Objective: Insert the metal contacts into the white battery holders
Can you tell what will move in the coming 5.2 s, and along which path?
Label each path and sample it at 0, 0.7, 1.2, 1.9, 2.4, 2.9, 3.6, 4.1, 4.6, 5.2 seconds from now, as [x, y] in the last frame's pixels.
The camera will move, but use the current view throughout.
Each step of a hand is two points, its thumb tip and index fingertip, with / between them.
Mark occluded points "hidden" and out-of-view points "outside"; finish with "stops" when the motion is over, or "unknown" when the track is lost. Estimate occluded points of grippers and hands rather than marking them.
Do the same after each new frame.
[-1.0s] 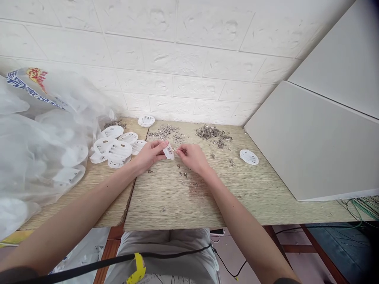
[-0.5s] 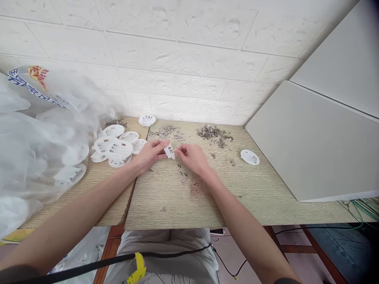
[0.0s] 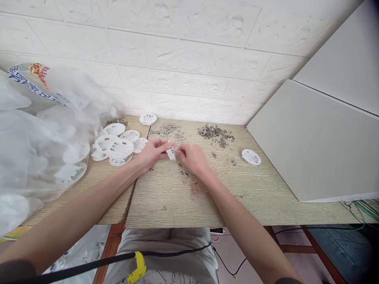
round white battery holder: [171, 152] [171, 154] [171, 151] [171, 151] [171, 153] [170, 152] [172, 148] [170, 147] [169, 160] [170, 165]
thin wooden stick: [176, 150] [177, 151] [177, 151] [178, 149] [178, 148] [177, 148] [183, 144] [175, 153] [178, 147] [178, 151]
left hand: [174, 143]/[171, 146] [177, 146]/[173, 149] [172, 139]/[172, 147] [172, 140]/[173, 148] [173, 142]/[174, 149] [171, 142]/[173, 148] [170, 144]/[174, 140] [170, 148]/[169, 145] [171, 150]/[168, 152] [170, 156]/[170, 158]
right hand: [179, 151]/[179, 156] [177, 152]/[176, 156] [178, 151]/[180, 157] [181, 149]/[181, 154] [179, 149]/[180, 155] [178, 149]/[179, 156] [177, 145]/[180, 149] [175, 148]/[178, 153] [172, 151]/[175, 153] [173, 157]/[175, 159]

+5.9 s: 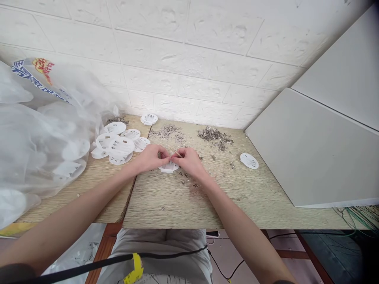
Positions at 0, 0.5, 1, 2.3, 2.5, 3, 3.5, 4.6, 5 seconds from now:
thin wooden stick: [177, 154] [177, 153] [175, 153] [179, 147] [180, 150] [182, 150] [181, 150] [178, 158] [226, 165]
left hand: [170, 160]/[170, 162] [170, 160]/[166, 163] [170, 161]/[167, 162] [172, 156]/[170, 159] [172, 156]/[170, 159] [172, 156]/[171, 158] [172, 156]/[171, 159] [170, 149]/[168, 150] [166, 147]/[165, 149]
right hand: [174, 160]/[179, 162] [175, 160]/[177, 161] [175, 162]/[175, 162] [184, 146]/[178, 142] [187, 145]/[180, 144] [191, 146]/[181, 144] [184, 144]/[181, 146] [172, 149]/[171, 151] [211, 149]/[197, 152]

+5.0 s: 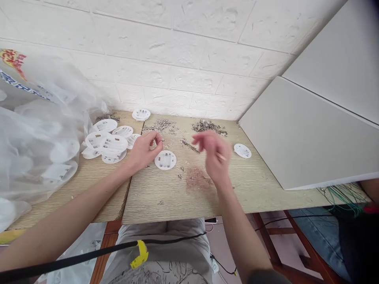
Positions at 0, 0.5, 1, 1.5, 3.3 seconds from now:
thin wooden stick: [220, 156] [220, 195] [220, 216] [220, 230] [286, 239]
black cable with yellow tag: [141, 243] [141, 243] [145, 240] [122, 222] [117, 207]
right hand: [205, 142]/[192, 146] [218, 238]/[214, 226] [209, 233]/[207, 238] [223, 234]/[222, 234] [271, 230]/[270, 228]

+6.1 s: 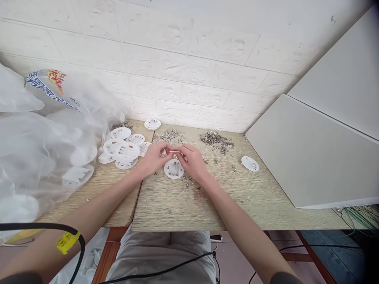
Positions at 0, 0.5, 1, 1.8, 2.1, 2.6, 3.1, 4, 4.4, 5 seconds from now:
round white battery holder: [174, 169] [174, 169] [174, 169] [174, 169] [174, 169] [174, 169] [174, 170] [180, 158] [183, 153] [182, 152]
thin wooden stick: [175, 151] [186, 144] [186, 145] [189, 144] [189, 145] [186, 147] [187, 147] stops
left hand: [173, 152]/[172, 154] [139, 156]/[137, 160] unknown
right hand: [177, 152]/[172, 152] [186, 145]/[184, 149] [185, 146]/[184, 149] [184, 144]/[185, 149] [182, 144]/[183, 150] [180, 149]/[181, 151] [184, 148]/[181, 149] [181, 148]/[179, 149] [186, 144]/[184, 144] [186, 146]/[187, 148]

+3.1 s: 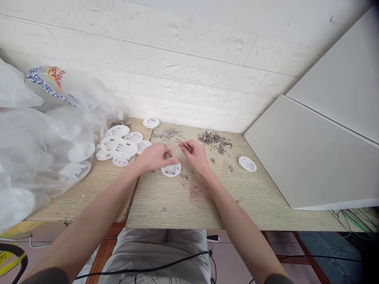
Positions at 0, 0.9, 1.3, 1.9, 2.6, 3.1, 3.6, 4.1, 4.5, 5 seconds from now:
round white battery holder: [171, 168] [177, 156] [180, 152] [179, 150] [180, 155] stops
left hand: [178, 160]/[172, 159] [181, 149]/[176, 141] [179, 147]/[179, 141] [177, 143]/[179, 143] [181, 146]/[182, 148] [182, 145]/[182, 149] [181, 144]/[182, 149] [181, 145]/[184, 149] [177, 143]/[181, 147] [178, 143]/[180, 148]

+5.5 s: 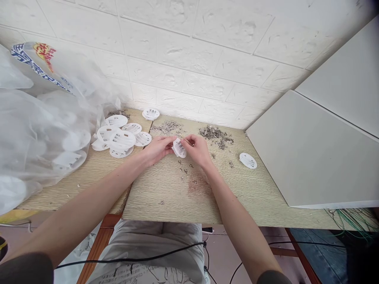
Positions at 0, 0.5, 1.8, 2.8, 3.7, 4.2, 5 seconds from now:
thin wooden stick: [187, 140] [187, 140] [187, 141] [187, 140] [186, 141] [198, 138] [194, 143]
right hand: [182, 141]/[183, 145] [182, 140]/[184, 144] [182, 142]/[184, 146] [182, 138]/[192, 149] [184, 137]/[184, 145] [195, 140]/[198, 147] [193, 147]/[192, 149]

